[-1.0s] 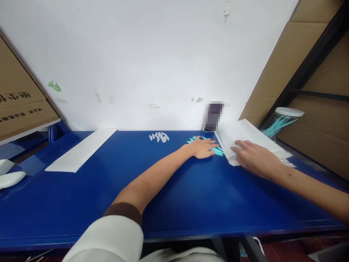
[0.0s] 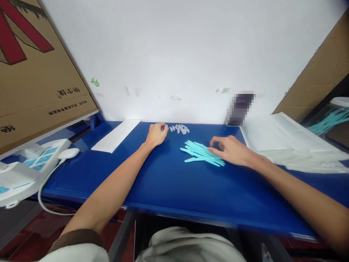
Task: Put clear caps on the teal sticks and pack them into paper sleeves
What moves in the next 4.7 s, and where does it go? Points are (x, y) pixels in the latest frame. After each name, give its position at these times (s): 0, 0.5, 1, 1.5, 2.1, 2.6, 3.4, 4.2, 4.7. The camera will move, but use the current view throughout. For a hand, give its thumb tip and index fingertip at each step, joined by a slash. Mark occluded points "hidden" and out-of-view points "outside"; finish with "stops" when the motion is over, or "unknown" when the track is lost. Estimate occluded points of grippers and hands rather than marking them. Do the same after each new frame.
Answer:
bunch of teal sticks: (203, 154) (196, 154) (198, 163) stops
teal stick: hidden hidden hidden (201, 149) (202, 148) (201, 139) (199, 143) (199, 148) (199, 148)
clear cap: hidden hidden hidden (176, 137) (174, 139) (180, 133) (188, 140) (185, 143) (185, 143)
left hand: (166, 126)/(167, 132) (168, 129)/(167, 137) (171, 135)/(176, 132) (174, 136)/(177, 137) (169, 143)/(174, 139) (180, 133)/(179, 132) (187, 140)/(186, 139) (173, 135)/(179, 131) (172, 133)/(171, 132)
right hand: (207, 148)/(211, 150) (198, 160)/(204, 156) (202, 150)/(209, 151) (207, 150)/(209, 152) (208, 152)/(218, 155) (208, 143)/(213, 147) (206, 143)/(206, 145) (205, 159)/(210, 160) (206, 158)/(208, 159)

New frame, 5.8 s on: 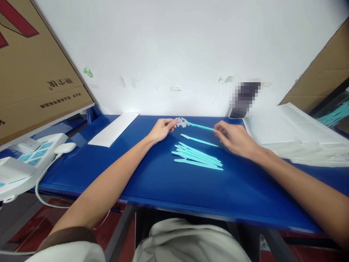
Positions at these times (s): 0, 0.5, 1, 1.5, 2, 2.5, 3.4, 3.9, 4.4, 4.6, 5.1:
teal stick: (203, 127) (202, 131) (202, 129) (201, 130) (200, 139) (196, 140) stops
teal stick: hidden hidden hidden hidden hidden hidden hidden (195, 150) (199, 139) (199, 134) (201, 132)
clear cap: (178, 122) (180, 125) (181, 124) (181, 125) (184, 135) stops
clear cap: hidden hidden hidden hidden hidden hidden (175, 131) (177, 128) (178, 131) (178, 128) (182, 129)
left hand: (178, 121)/(180, 124) (180, 122)/(180, 126) (179, 121)/(180, 124) (180, 122)/(180, 125) (176, 122)/(175, 124) (172, 121)/(172, 126) (174, 133)/(174, 132) (174, 131)/(178, 129) (176, 128)/(178, 131) (176, 127)/(178, 127) (180, 129)/(180, 130)
right hand: (215, 132)/(215, 133) (213, 134)/(213, 136) (215, 132)/(214, 134) (214, 133)/(213, 134) (211, 139)/(211, 142) (205, 150)/(206, 152) (205, 157)/(210, 159) (206, 154)/(209, 157) (208, 146)/(213, 150) (210, 141)/(212, 144) (212, 135)/(211, 137)

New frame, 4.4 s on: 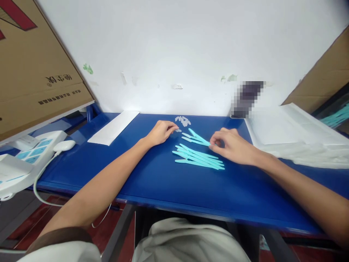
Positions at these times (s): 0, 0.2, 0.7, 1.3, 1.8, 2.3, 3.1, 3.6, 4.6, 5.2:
teal stick: (201, 138) (201, 134) (203, 131) (203, 130) (202, 133) (199, 138) (199, 138) (199, 138) (199, 138) hidden
teal stick: hidden hidden hidden hidden hidden hidden (193, 151) (197, 149) (204, 131) (204, 136)
clear cap: (179, 130) (179, 127) (183, 128) (183, 124) (187, 130) (186, 133) (186, 133) (186, 133) (186, 133) hidden
clear cap: hidden hidden hidden hidden hidden hidden hidden (175, 129) (180, 129) (187, 133)
left hand: (177, 127)/(179, 130) (178, 126)/(179, 126) (181, 128)/(182, 129) (182, 125)/(183, 125) (185, 129)/(187, 129) (176, 128)/(180, 122) (175, 128)/(178, 122) (173, 130)/(176, 129) (183, 132)/(183, 128) (193, 135)/(191, 136)
right hand: (210, 146)/(215, 150) (212, 141)/(214, 144) (214, 134)/(213, 137) (214, 133)/(212, 136) (212, 135)/(211, 138) (210, 139)/(212, 138) (204, 156)/(207, 159) (206, 152)/(209, 155) (215, 131)/(213, 134) (207, 138)/(207, 141)

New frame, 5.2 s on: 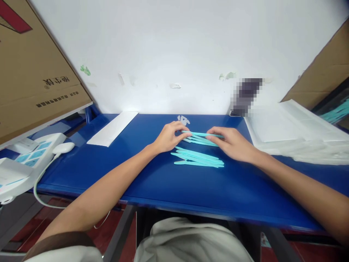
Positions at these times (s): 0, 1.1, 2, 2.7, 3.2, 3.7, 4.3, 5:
teal stick: hidden hidden hidden (204, 132) (201, 131) (201, 131) (199, 134) (198, 137)
clear cap: hidden hidden hidden (176, 128) (181, 127) (179, 128) (184, 131) (185, 132)
left hand: (192, 134)/(191, 136) (180, 124)/(186, 115) (172, 134)/(175, 131) (176, 129)/(179, 126) (181, 126)/(179, 124) (180, 122)/(177, 127) (185, 127)/(184, 131) (169, 139)/(166, 138)
right hand: (207, 137)/(206, 140) (206, 143)/(205, 144) (206, 157)/(209, 160) (216, 131)/(217, 138) (214, 131)/(216, 137) (215, 131)/(217, 137) (208, 135)/(209, 139) (203, 156)/(212, 159)

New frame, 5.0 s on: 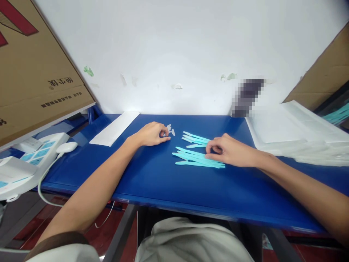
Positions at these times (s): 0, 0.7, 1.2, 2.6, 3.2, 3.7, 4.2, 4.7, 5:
teal stick: hidden (201, 148) (199, 130) (203, 135) hidden hidden hidden hidden hidden
teal stick: hidden hidden hidden hidden (196, 155) (198, 135) stops
clear cap: hidden (175, 127) (181, 133) (187, 133) hidden hidden hidden hidden hidden
clear cap: hidden hidden hidden hidden (178, 137) (178, 129) (181, 128) (184, 133) (185, 132)
left hand: (170, 139)/(167, 138) (174, 126)/(178, 127) (178, 133)/(179, 132) (175, 132)/(178, 130) (176, 136)/(177, 137) (178, 125)/(178, 127) (181, 127)/(180, 128) (186, 136)/(186, 140) (183, 133)/(185, 133)
right hand: (204, 156)/(213, 159) (213, 152)/(217, 155) (215, 134)/(214, 137) (214, 135)/(214, 138) (207, 157)/(211, 159) (209, 143)/(211, 145) (209, 143)/(210, 146) (211, 138)/(212, 142) (212, 136)/(213, 139)

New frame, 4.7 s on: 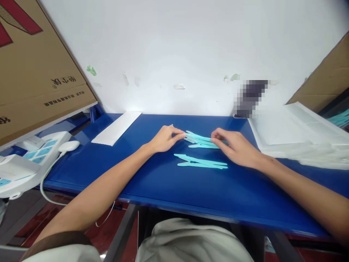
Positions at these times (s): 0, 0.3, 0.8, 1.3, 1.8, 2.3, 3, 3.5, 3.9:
teal stick: hidden (200, 163) (200, 163) (194, 157) (205, 131) (202, 135) (200, 138) (201, 139) hidden
clear cap: hidden hidden hidden (173, 136) (181, 132) (183, 133) (184, 137) hidden hidden
left hand: (188, 136)/(188, 140) (185, 133)/(187, 133) (171, 133)/(170, 133) (171, 136)/(172, 136) (181, 134)/(180, 132) (187, 136)/(185, 133) (194, 140)/(192, 137) (173, 132)/(176, 131) (182, 142)/(184, 141)
right hand: (213, 139)/(215, 143) (214, 137)/(216, 140) (209, 146)/(210, 146) (205, 158)/(205, 161) (217, 134)/(213, 135) (213, 139)/(207, 137) (209, 142)/(204, 141) (210, 138)/(209, 138) (211, 160)/(214, 162)

